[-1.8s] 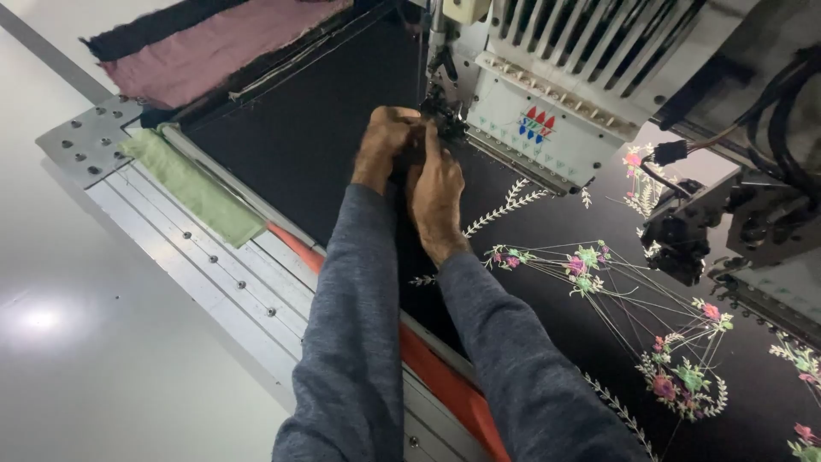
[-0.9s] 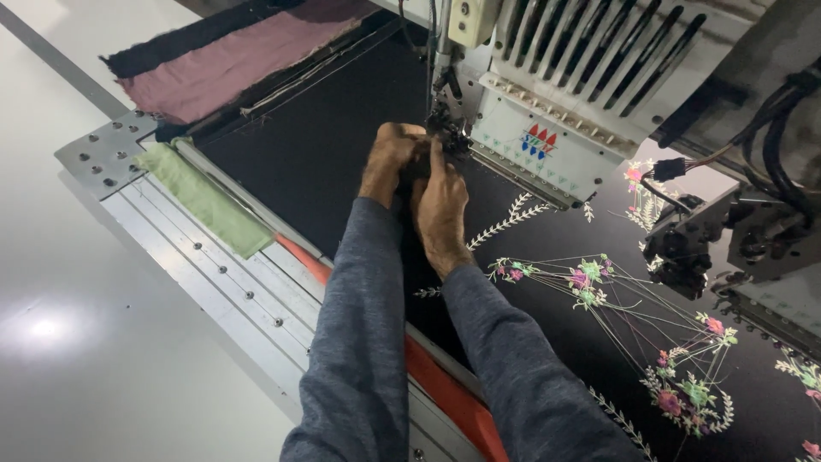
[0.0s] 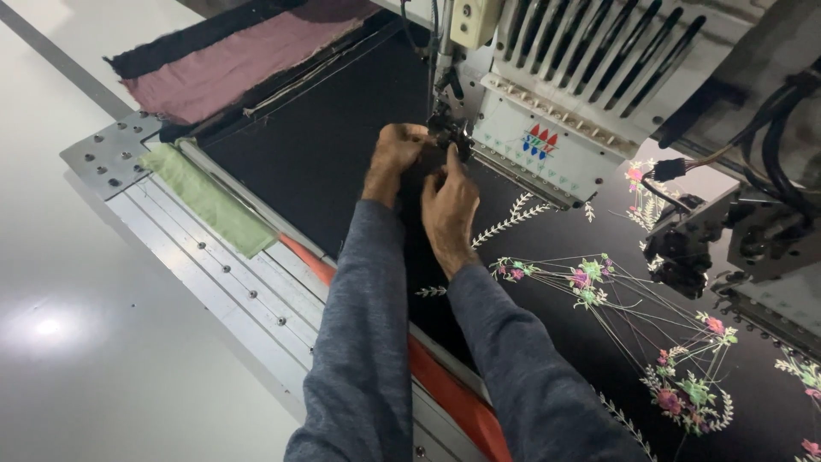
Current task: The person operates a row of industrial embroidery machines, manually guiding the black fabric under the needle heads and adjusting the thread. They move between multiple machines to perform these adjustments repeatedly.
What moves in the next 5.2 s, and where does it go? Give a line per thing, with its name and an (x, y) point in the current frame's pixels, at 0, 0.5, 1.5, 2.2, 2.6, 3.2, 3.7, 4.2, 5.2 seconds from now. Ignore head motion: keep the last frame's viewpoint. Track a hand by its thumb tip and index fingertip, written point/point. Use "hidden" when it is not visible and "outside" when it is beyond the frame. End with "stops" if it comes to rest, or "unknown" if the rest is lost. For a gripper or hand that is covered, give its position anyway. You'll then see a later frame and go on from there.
left hand: (432, 141)/(434, 136) (435, 142)/(433, 130) (439, 147)/(440, 140) (440, 147)/(447, 135) (439, 146)/(446, 136) (442, 145)/(446, 133) (421, 159)/(415, 157) (418, 164)/(415, 160) (418, 198)/(423, 184)
right hand: (433, 177)/(450, 146) (430, 179)/(452, 146) (438, 179)/(455, 147) (443, 168)/(449, 142) (448, 189)/(463, 148) (454, 182)/(468, 146) (439, 191)/(438, 174) (424, 203)/(425, 171) (417, 263)/(432, 228)

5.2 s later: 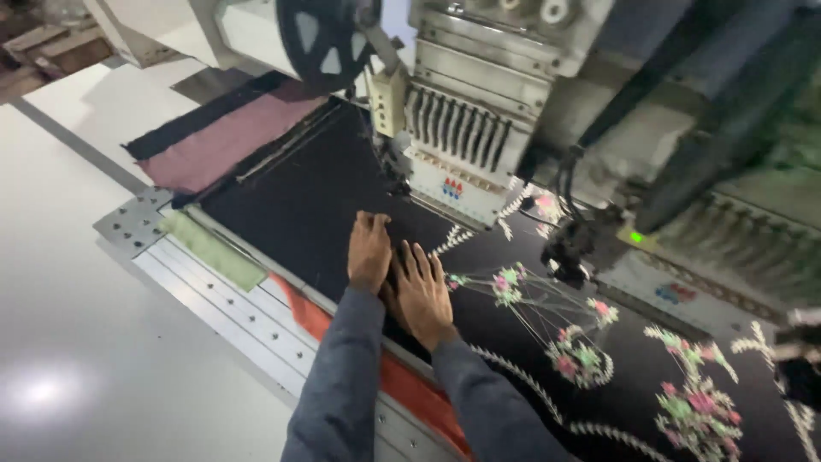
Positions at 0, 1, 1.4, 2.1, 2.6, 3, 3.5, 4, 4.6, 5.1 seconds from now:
black sequin feeder attachment: (394, 171) (394, 171) (394, 171) (394, 171) (394, 171) (394, 171) (389, 175) (394, 189) stops
left hand: (382, 231)/(384, 219) (357, 138)/(369, 126) (357, 144)/(359, 132) (352, 137)/(361, 133) (357, 140)/(363, 129) (353, 137)/(357, 123) (385, 155)/(371, 146) (389, 166)/(383, 164) (406, 236)/(365, 223) (424, 292)/(407, 269)
right hand: (381, 284)/(391, 254) (405, 302)/(407, 271) (405, 302)/(408, 270) (405, 300)/(408, 270) (405, 303)/(408, 272) (406, 301)/(409, 272) (404, 301)/(407, 271) (405, 303)/(409, 272) (415, 320)/(422, 285) (464, 364)/(470, 326)

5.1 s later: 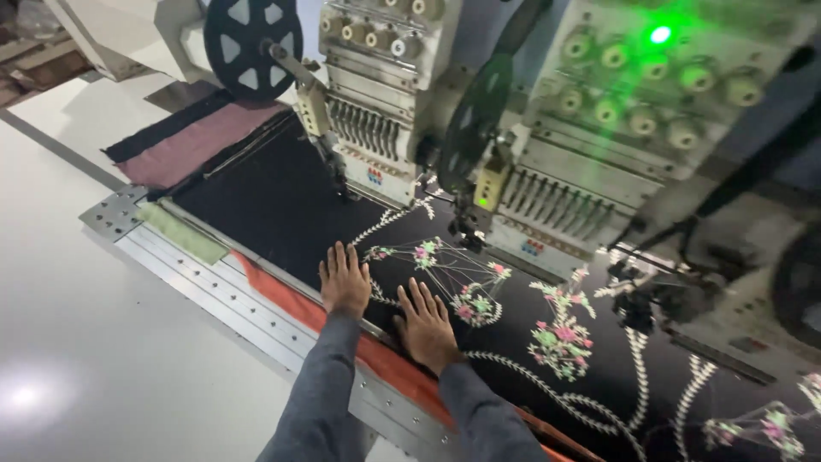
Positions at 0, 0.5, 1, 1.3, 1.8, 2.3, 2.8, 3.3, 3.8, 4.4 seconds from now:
black sequin feeder attachment: (467, 231) (467, 231) (467, 231) (467, 231) (467, 231) (460, 227) (457, 235) (499, 237) stops
black sequin feeder attachment: (635, 305) (635, 305) (635, 305) (635, 305) (635, 305) (635, 305) (635, 305) (647, 296) (656, 285) (668, 285)
left hand: (365, 263)/(351, 246) (389, 296)/(370, 273) (426, 233)/(429, 228) (439, 194)/(453, 205) (439, 202)/(447, 186) (449, 203)/(469, 214) (467, 232)/(430, 220) (609, 295)/(606, 289) (632, 287)/(634, 275) (631, 286)/(633, 276)
right hand: (394, 318)/(399, 288) (457, 360)/(463, 335) (457, 381)/(465, 353) (452, 381)/(463, 354) (453, 377)/(462, 352) (451, 375)/(460, 351) (481, 382)/(478, 365) (664, 327)/(654, 335) (630, 309)/(639, 299) (638, 318)/(644, 304)

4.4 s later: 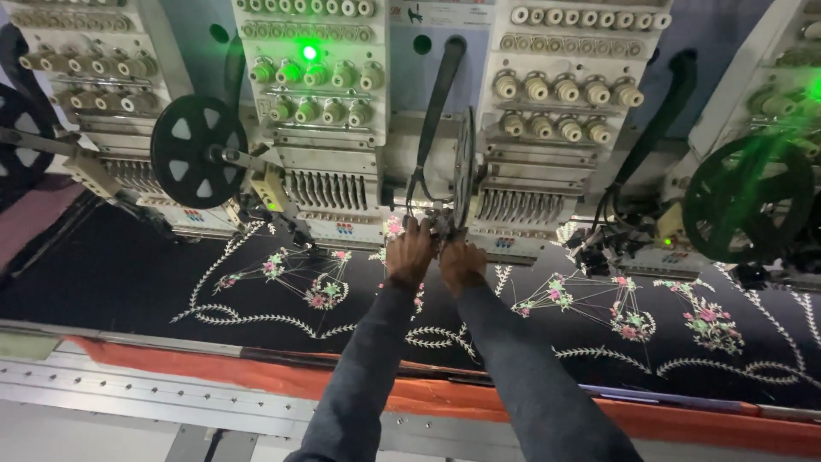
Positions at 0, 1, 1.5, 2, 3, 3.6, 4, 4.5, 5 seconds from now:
black sequin feeder attachment: (437, 228) (434, 250) stops
black sequin feeder attachment: (591, 253) (591, 253) (591, 253) (570, 247) (571, 246) (571, 241) (568, 252) (557, 260) (557, 260)
left hand: (428, 238)/(425, 230) (442, 287)/(442, 267) (486, 291)/(486, 290) (551, 250)/(548, 257) (548, 255)/(549, 253) (546, 248)/(548, 246) (543, 330)/(544, 321) (542, 336)/(544, 328) (554, 352)/(556, 333)
right hand: (443, 260)/(449, 248) (473, 268)/(478, 267) (544, 278)/(550, 288) (577, 262)/(583, 272) (569, 281)/(572, 275) (574, 271)/(578, 274) (573, 273)/(570, 281) (576, 351)/(571, 330) (579, 354)/(573, 332)

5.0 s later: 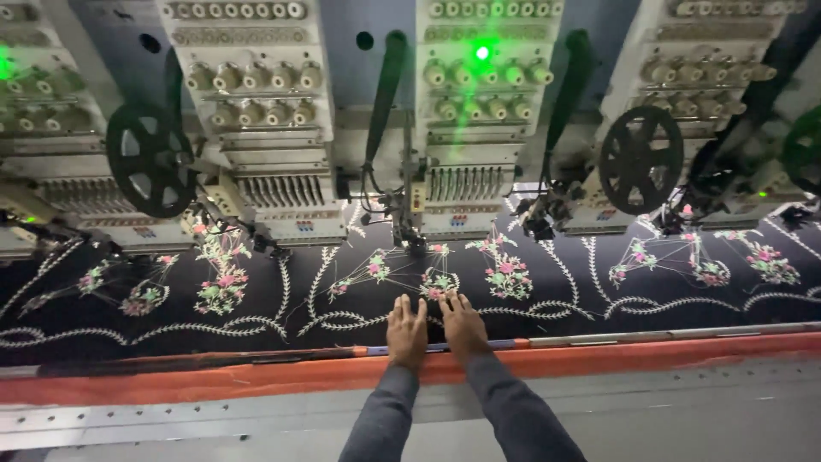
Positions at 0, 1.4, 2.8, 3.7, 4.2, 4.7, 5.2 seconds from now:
left hand: (421, 319)/(423, 301) (453, 312)/(452, 306) (529, 209)/(531, 205) (529, 252)/(525, 253) (540, 289)/(539, 278) (560, 290)/(556, 290) (655, 216)/(643, 222)
right hand: (445, 317)/(440, 299) (518, 311)/(518, 312) (547, 231)/(545, 230) (553, 248)/(554, 250) (567, 304)/(558, 285) (600, 305)/(596, 303) (687, 239)/(680, 235)

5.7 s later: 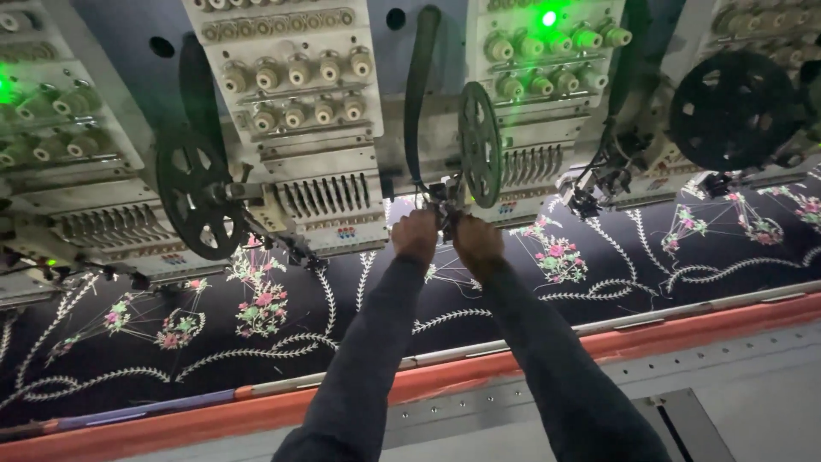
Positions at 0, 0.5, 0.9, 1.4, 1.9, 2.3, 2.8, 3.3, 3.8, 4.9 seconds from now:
black sequin feeder attachment: (445, 212) (445, 207) (447, 215) (453, 209) (462, 229) (462, 229) (462, 229) hidden hidden hidden
left hand: (432, 225)/(428, 225) (434, 219)/(434, 225) (431, 240)/(424, 232) (420, 250)/(413, 253) (426, 340)/(429, 320) (430, 365)/(438, 342) outside/(499, 451) outside unknown
right hand: (452, 229)/(459, 234) (450, 222)/(460, 234) (462, 230)/(469, 235) (467, 222)/(474, 229) (463, 325)/(472, 309) (462, 381)/(471, 354) outside outside unknown

